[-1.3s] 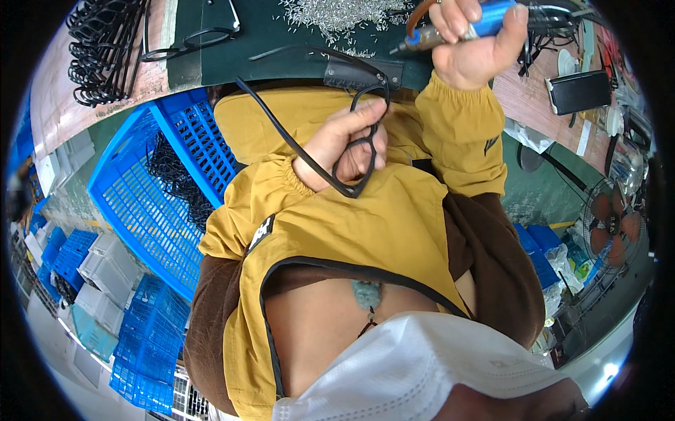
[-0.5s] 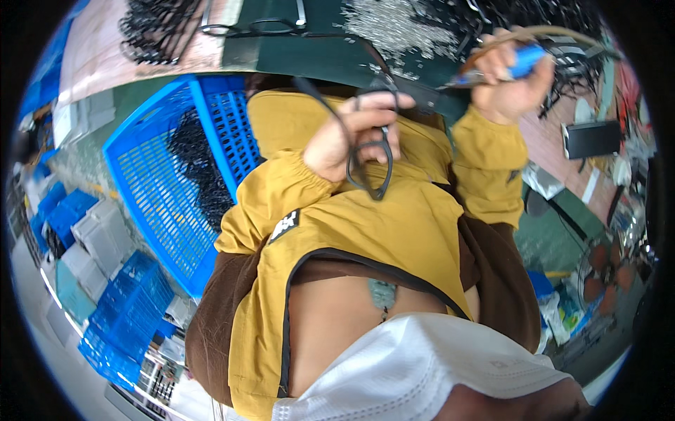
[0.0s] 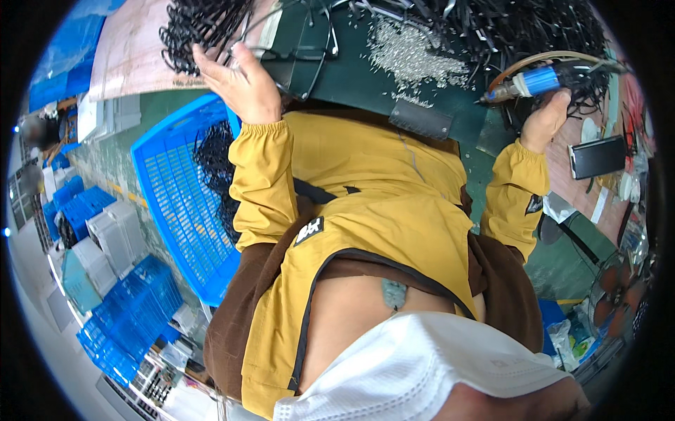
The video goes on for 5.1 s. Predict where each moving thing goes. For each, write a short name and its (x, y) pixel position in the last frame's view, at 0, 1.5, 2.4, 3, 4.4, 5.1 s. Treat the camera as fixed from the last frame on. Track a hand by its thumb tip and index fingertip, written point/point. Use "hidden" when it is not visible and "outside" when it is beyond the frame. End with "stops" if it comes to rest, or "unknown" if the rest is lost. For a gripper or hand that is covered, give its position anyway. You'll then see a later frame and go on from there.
blue and black electric screwdriver: (540, 81) (546, 104) stops
black eyeglass front frame: hidden hidden (328, 107) (347, 124) (384, 153) (376, 98)
black eyeglass temple arm: hidden hidden hidden (551, 145) (428, 81) (350, 47)
right hand: (566, 89)/(553, 66) (562, 95)/(568, 88) (540, 93)/(553, 85) (563, 123)/(558, 123) (422, 85)/(413, 70) (449, 102)/(450, 99)

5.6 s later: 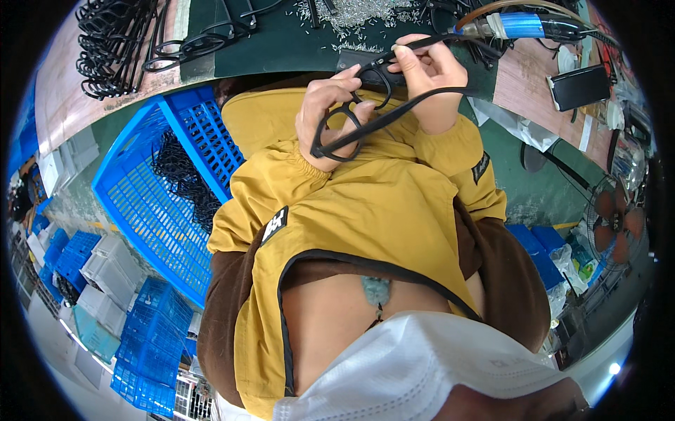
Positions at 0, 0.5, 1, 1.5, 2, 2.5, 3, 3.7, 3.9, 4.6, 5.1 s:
blue and black electric screwdriver: (521, 25) (521, 25) (490, 16) (467, 19) (448, 18) (440, 1) (431, 9) (499, 11) (469, 7) (468, 22) (466, 38)
black eyeglass front frame: (353, 108) (369, 125) (368, 125) (364, 127) (358, 130) (329, 90) (364, 129) (354, 72) (351, 60) (366, 129) (362, 130)
black eyeglass temple arm: (397, 112) (420, 164) (416, 166) (407, 171) (405, 170) (363, 113) (314, 80) (299, 64) (299, 36) (310, 67) (310, 49)
black eyeglass temple arm: (426, 42) (431, 92) (429, 97) (423, 95) (421, 98) (419, 117) (297, 145) (313, 125) (318, 75) (284, 139) (281, 142)
left hand: (373, 106)/(346, 92) (356, 104)/(383, 92) (355, 103)/(383, 93) (360, 99)/(381, 96) (358, 102)/(380, 90) (356, 73)/(376, 65) (379, 92)/(390, 102) (380, 34)/(377, 56) (372, 28)/(375, 40) (376, 80)/(392, 95) (374, 76)/(390, 97)
right hand: (398, 47)/(395, 40) (430, 82)/(419, 69) outside (512, 4)/outside outside outside outside outside outside outside (512, 34)/outside

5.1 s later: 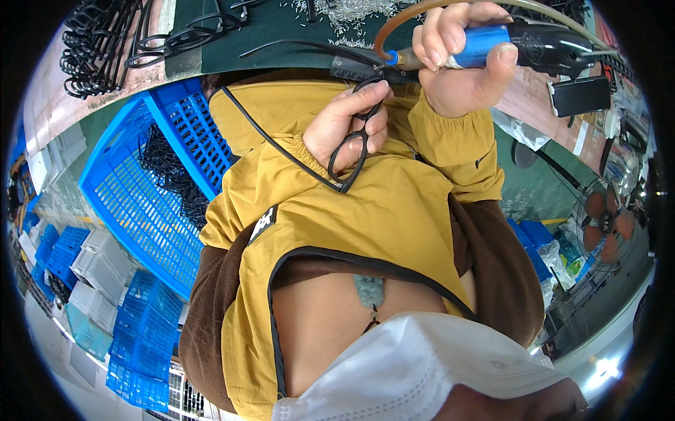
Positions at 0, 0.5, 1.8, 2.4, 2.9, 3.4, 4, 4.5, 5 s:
blue and black electric screwdriver: (482, 46) (512, 20) (538, 24) (538, 35) stops
black eyeglass front frame: (356, 128) (321, 116) hidden hidden (187, 40) stops
black eyeglass front frame: hidden hidden hidden outside (336, 127) (359, 120) (367, 122) (306, 87) (331, 96)
black eyeglass temple arm: (306, 43) (269, 12) hidden hidden hidden hidden hidden hidden hidden
black eyeglass temple arm: (272, 142) (276, 114) hidden hidden hidden hidden hidden hidden hidden
black eyeglass temple arm: hidden hidden hidden hidden (538, 62) (420, 55) (411, 33) outside (368, 69)
black eyeglass temple arm: hidden hidden hidden hidden hidden hidden hidden outside (440, 44)
left hand: (373, 74)/(389, 97) (319, 69)/(339, 60) unknown
right hand: (527, 45)/outside (551, 23)/outside (538, 10)/outside (541, 41)/(552, 32) (534, 53)/(536, 49) (406, 62)/(404, 52) (391, 53)/(386, 43) outside (404, 56)/(406, 42)

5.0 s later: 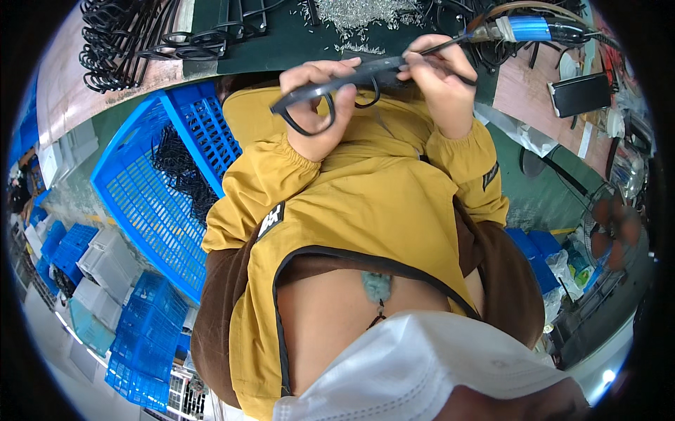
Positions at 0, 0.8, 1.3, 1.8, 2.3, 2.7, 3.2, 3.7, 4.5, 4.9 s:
blue and black electric screwdriver: (528, 28) (528, 28) (528, 28) (525, 27) (498, 21) (456, 30) (464, 31) (452, 28) (486, 48) (465, 41)
black eyeglass front frame: (335, 97) (357, 125) (362, 124) (364, 122) (362, 125) (367, 130) (360, 131) (354, 135) (367, 130) (360, 131)
black eyeglass temple arm: (369, 72) (411, 157) (411, 173) (411, 174) (409, 178) (410, 179) (405, 180) (401, 179) (322, 53) (320, 44)
black eyeglass temple arm: (438, 47) (442, 63) (411, 87) (429, 93) (429, 98) (425, 102) (420, 98) (422, 104) (282, 133) (275, 131)
left hand: (354, 86)/(325, 71) (371, 110)/(357, 106) (357, 96)/(380, 88) (364, 98)/(385, 89) (369, 106)/(386, 89) (366, 115)/(388, 94) (369, 113)/(385, 94) (366, 100)/(382, 96) (379, 83)/(392, 92) (377, 85)/(391, 95)
right hand: (405, 59)/(406, 46) (395, 66)/(394, 57) (401, 60)/(373, 47) (558, 30)/(563, 15) outside outside outside outside (548, 47)/(523, 2) (523, 43)/(479, 10)

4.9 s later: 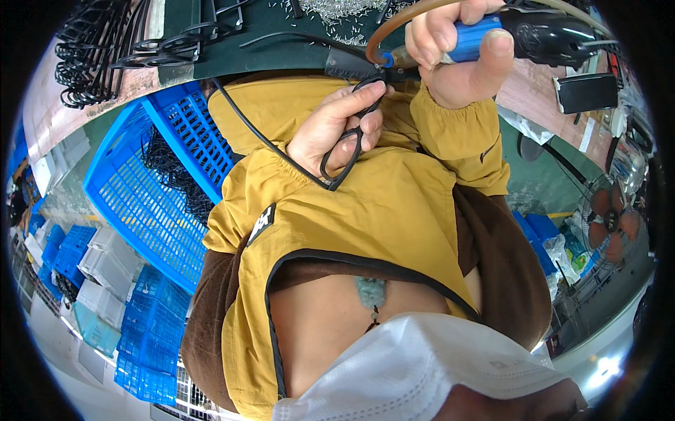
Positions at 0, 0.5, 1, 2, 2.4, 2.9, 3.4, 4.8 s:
blue and black electric screwdriver: (475, 39) (531, 26) (533, 29) (540, 32) stops
black eyeglass front frame: (353, 128) (227, 126) (161, 57) hidden hidden hidden hidden hidden
black eyeglass front frame: hidden hidden hidden hidden (312, 14) (347, 123) (350, 125) (353, 120)
black eyeglass temple arm: hidden hidden hidden hidden (545, 90) (417, 33) (412, 34) (417, 148)
left hand: (371, 82)/(387, 92) (190, 113)/(192, 88) (104, 77)/(93, 86) unknown
right hand: (541, 46)/(492, 4) (569, 31)/(539, 1) (561, 30)/outside (544, 33)/(549, 33) (542, 78)/(537, 72) (387, 44)/(385, 35) (385, 50)/(381, 43) (399, 50)/(398, 40)

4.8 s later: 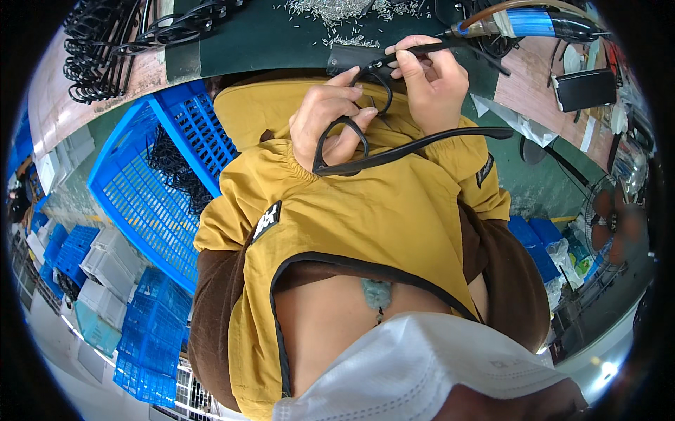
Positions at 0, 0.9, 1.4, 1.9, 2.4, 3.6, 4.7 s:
blue and black electric screwdriver: (529, 23) (529, 23) (460, 2) (494, 20) (477, 15) (480, 30) (526, 24)
black eyeglass front frame: (354, 118) (365, 123) (349, 117) (361, 124) (357, 126) (355, 128) (123, 153)
black eyeglass temple arm: (417, 144) (413, 184) (391, 188) (407, 187) (402, 186) (296, 45) (100, 87)
black eyeglass temple arm: (443, 45) (424, 92) (426, 97) (427, 96) (420, 96) (268, 139) (175, 89)
left hand: (372, 109)/(355, 105) (357, 116)/(381, 86) (361, 98)/(381, 92) (364, 106)/(382, 88) (361, 109)/(377, 90) (367, 78)/(383, 83) (113, 114)/(99, 127)
right hand: (399, 50)/(398, 41) (542, 41)/(541, 24) outside (505, 4)/outside outside outside (535, 8)/outside

